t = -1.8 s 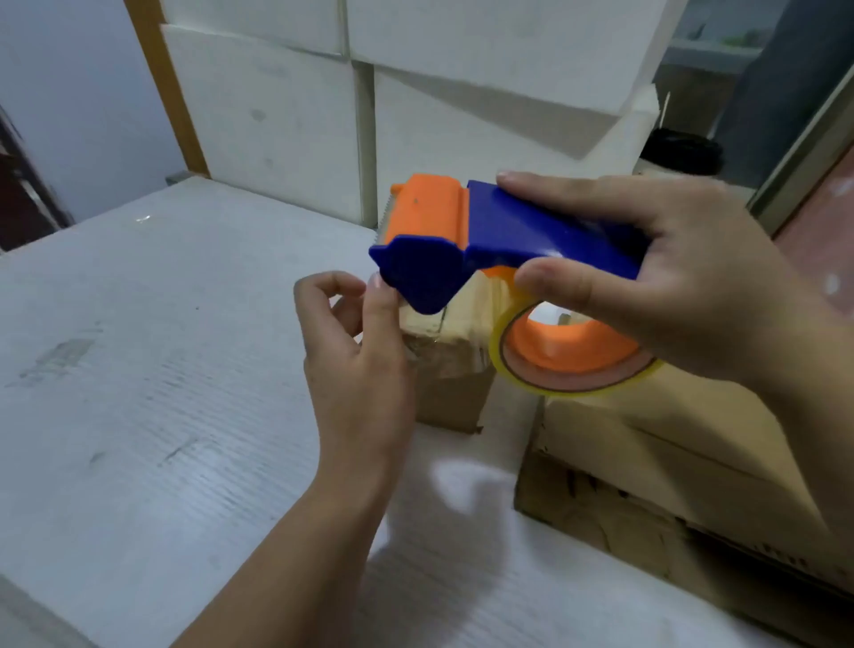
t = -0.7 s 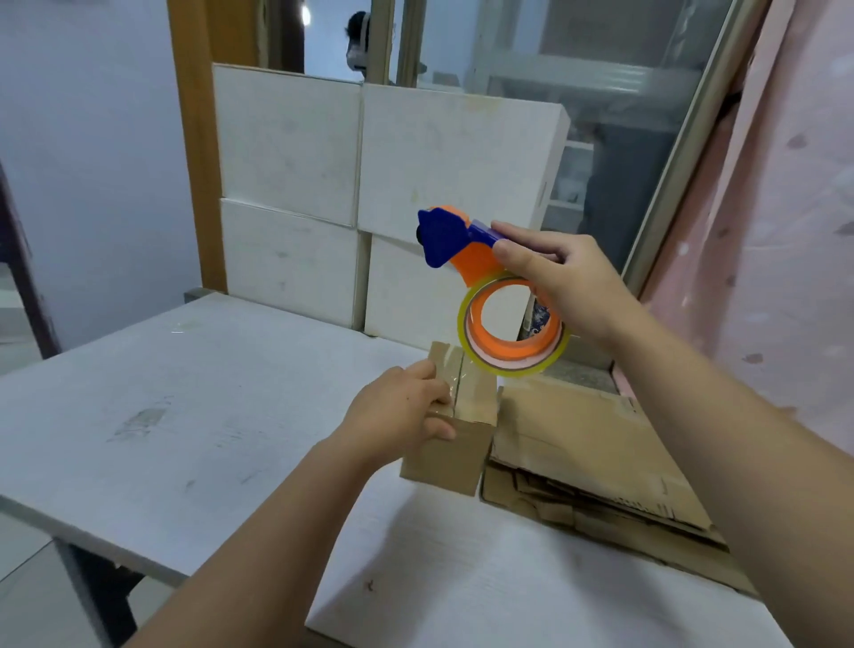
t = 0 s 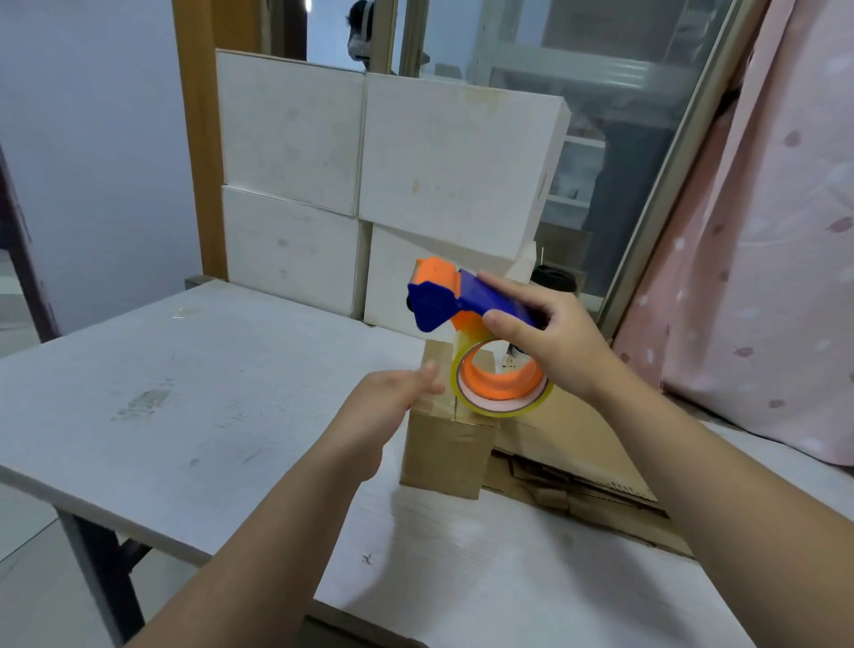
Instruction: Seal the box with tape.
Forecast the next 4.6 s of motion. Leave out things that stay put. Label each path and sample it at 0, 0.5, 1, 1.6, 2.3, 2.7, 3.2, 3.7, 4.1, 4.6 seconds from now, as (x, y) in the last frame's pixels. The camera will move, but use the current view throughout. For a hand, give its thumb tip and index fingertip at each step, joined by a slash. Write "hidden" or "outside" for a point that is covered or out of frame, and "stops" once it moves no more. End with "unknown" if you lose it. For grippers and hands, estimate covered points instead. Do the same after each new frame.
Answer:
blue and orange tape dispenser with yellow tape roll: (480, 327) (468, 349) (464, 347) (458, 356) (430, 368) (439, 361) (445, 356) (472, 346) (505, 365) (547, 388)
small brown cardboard box: (448, 428) (448, 428) (448, 428) (448, 428) (448, 428) (448, 428) (462, 448) (475, 446) (491, 436) (503, 437)
left hand: (432, 354)/(451, 388) (438, 384)/(432, 399) (425, 376)/(409, 412) (416, 385)/(413, 406) (424, 391)/(425, 424) (401, 412)/(418, 390) (453, 413)/(445, 386) (458, 406)/(450, 416) (453, 409)/(456, 391) (446, 424)/(461, 402)
right hand: (483, 310)/(472, 267) (466, 345)/(452, 297) (451, 336)/(451, 289) (446, 341)/(448, 298) (406, 367)/(414, 311) (415, 353)/(424, 306) (424, 343)/(428, 302) (468, 352)/(473, 296) (490, 370)/(480, 313) (534, 395)/(516, 331)

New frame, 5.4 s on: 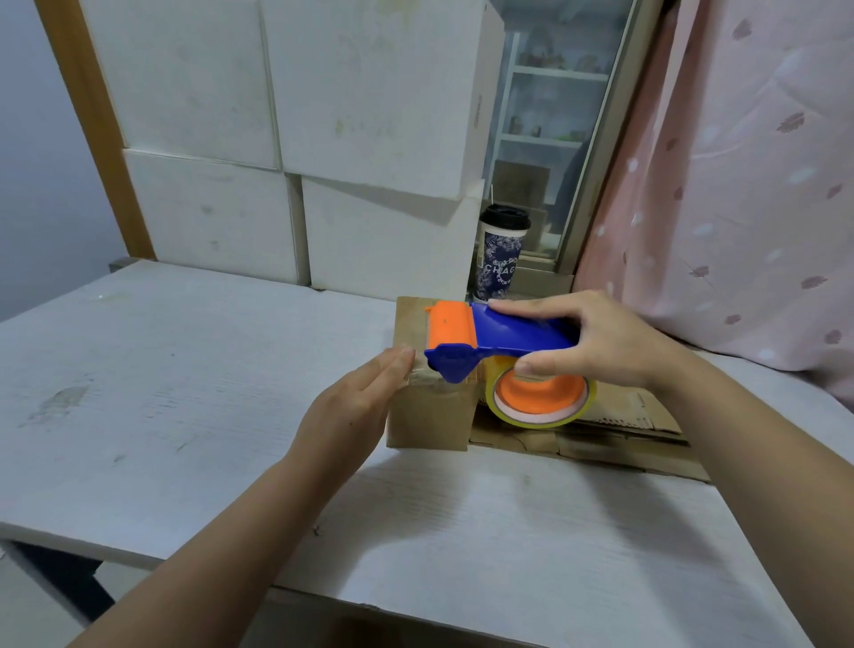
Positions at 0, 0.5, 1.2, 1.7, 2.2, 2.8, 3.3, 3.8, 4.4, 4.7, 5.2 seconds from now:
blue and orange tape dispenser with yellow tape roll: (510, 354) (517, 366) (455, 364) (451, 364) (485, 366) (498, 376) (508, 385) (474, 372) (469, 380) (478, 406) (490, 445)
small brown cardboard box: (428, 381) (432, 375) (371, 360) (369, 364) (371, 366) (368, 357) (372, 353) (373, 342) (378, 341) (382, 345) (382, 348)
left hand: (384, 388)/(406, 354) (388, 383)/(400, 354) (407, 396)/(397, 375) (390, 382)/(384, 369) (398, 383)/(388, 369) (374, 365)/(367, 349) (405, 399)/(385, 338) (417, 403)/(390, 356) (405, 410)/(404, 351) (413, 412)/(411, 339) (411, 399)/(407, 342)
right hand: (512, 368)/(480, 300) (531, 379)/(517, 305) (458, 369)/(453, 311) (454, 382)/(446, 308) (492, 388)/(480, 314) unknown

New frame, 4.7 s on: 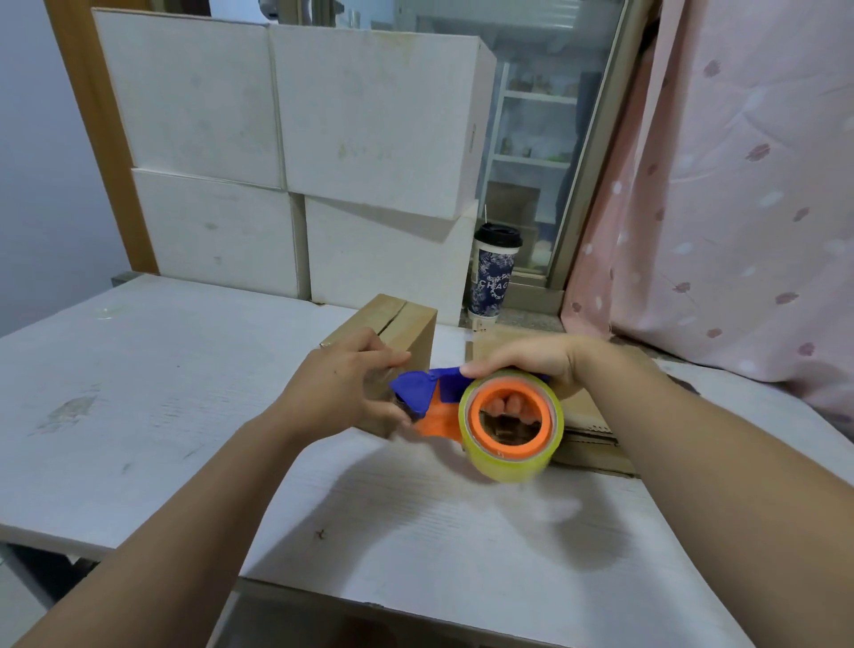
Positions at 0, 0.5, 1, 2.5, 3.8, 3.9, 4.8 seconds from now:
blue and orange tape dispenser with yellow tape roll: (475, 412) (487, 448) (507, 459) (492, 487) stops
small brown cardboard box: (384, 354) (384, 357) (385, 358) (383, 357) (350, 375) stops
left hand: (414, 418)/(411, 349) (411, 406)/(407, 352) (432, 421)/(397, 383) (436, 427)/(396, 326) (305, 379)/(328, 348) (306, 378)/(325, 353) (327, 359)/(349, 348)
right hand: (460, 377)/(484, 409) (479, 403)/(475, 453) (496, 415)/(490, 455) (425, 359)/(402, 328) (395, 380)/(384, 356) (391, 380)/(382, 356) (356, 371)/(384, 362)

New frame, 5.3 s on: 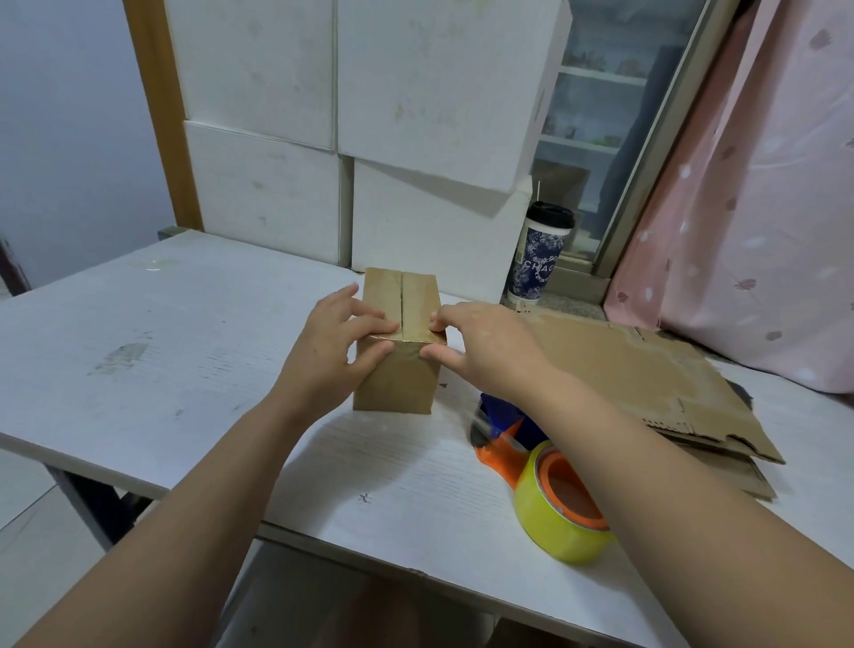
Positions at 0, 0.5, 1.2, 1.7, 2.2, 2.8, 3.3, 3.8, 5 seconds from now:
blue and orange tape dispenser with yellow tape roll: (538, 470) (538, 470) (538, 470) (538, 470) (551, 470) (572, 357) (548, 306) (531, 266) (466, 293)
small brown cardboard box: (398, 342) (401, 342) (375, 363) (390, 353) (440, 360) (437, 367) (450, 384) (446, 373) (422, 386)
left hand: (395, 339)/(396, 323) (378, 336)/(402, 325) (392, 371)/(355, 321) (347, 366)/(347, 337) (435, 360)/(426, 332) (467, 378)/(445, 336) (446, 368)/(463, 345) (442, 381)/(468, 334) (390, 309)/(377, 269)
right hand: (418, 345)/(433, 333) (428, 342)/(432, 332) (404, 345)/(407, 329) (580, 446)/(541, 403) (551, 468)/(553, 455) (579, 361)/(543, 355) (571, 283)/(531, 314) (543, 253)/(532, 238) (469, 292)/(456, 226)

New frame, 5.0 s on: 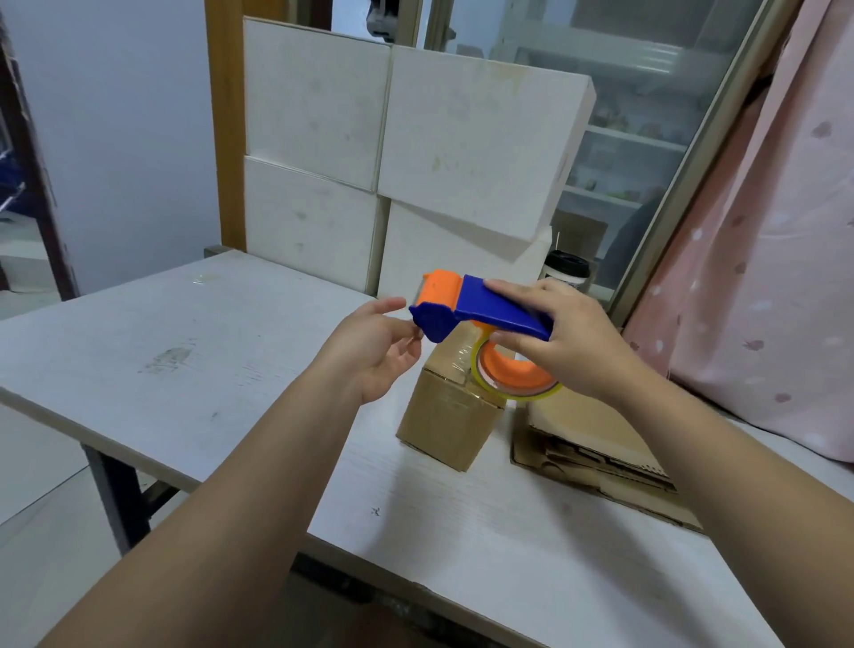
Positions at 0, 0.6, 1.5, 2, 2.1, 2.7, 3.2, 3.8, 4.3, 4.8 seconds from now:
blue and orange tape dispenser with yellow tape roll: (488, 329) (476, 334) (492, 345) (466, 346) (462, 348) (453, 352) (467, 344) (499, 331) (533, 340) (573, 357)
small brown cardboard box: (454, 398) (454, 398) (454, 398) (454, 398) (454, 398) (454, 398) (452, 414) (462, 403) (479, 387) (499, 378)
left hand: (417, 337)/(408, 300) (406, 357)/(393, 331) (427, 341)/(416, 305) (416, 350)/(406, 321) (415, 356)/(409, 333) (410, 373)/(400, 362) (438, 381)/(434, 342) (440, 383)/(438, 366) (420, 385)/(441, 360) (416, 394)/(446, 365)
right hand: (490, 328)/(483, 270) (465, 325)/(441, 279) (490, 345)/(497, 289) (469, 354)/(482, 289) (462, 354)/(474, 287) (447, 348)/(456, 288) (459, 343)/(468, 288) (504, 355)/(522, 280) (541, 359)/(514, 286) (579, 387)/(546, 318)

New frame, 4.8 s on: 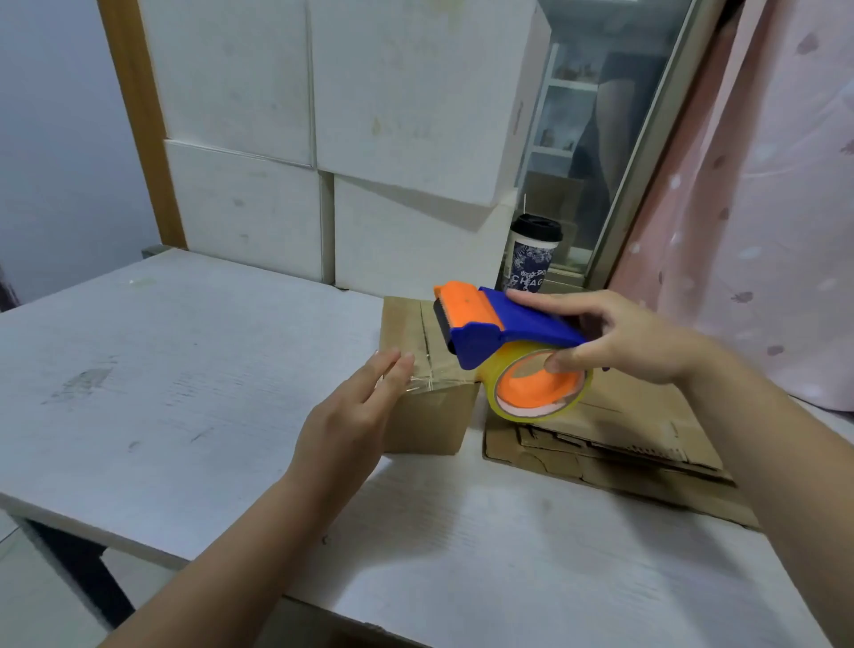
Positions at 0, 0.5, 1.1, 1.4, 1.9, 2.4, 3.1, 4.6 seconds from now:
blue and orange tape dispenser with yellow tape roll: (515, 347) (527, 351) (512, 372) (486, 376) (480, 377) (490, 373) (503, 377) (530, 423)
small brown cardboard box: (430, 381) (430, 376) (434, 376) (412, 376) (404, 378) (410, 372) (405, 367) (415, 371)
left hand: (367, 395)/(397, 358) (371, 403)/(403, 355) (392, 382)/(399, 340) (399, 405)/(376, 363) (407, 346)/(381, 350) (434, 400)/(414, 359) (436, 393)/(416, 367) (434, 381)/(410, 355)
right hand: (543, 372)/(499, 295) (565, 389)/(529, 311) (523, 403)/(515, 330) (493, 403)/(493, 332) (493, 392)/(492, 331) (496, 402)/(510, 322) (515, 411)/(514, 326) (530, 450)/(521, 367)

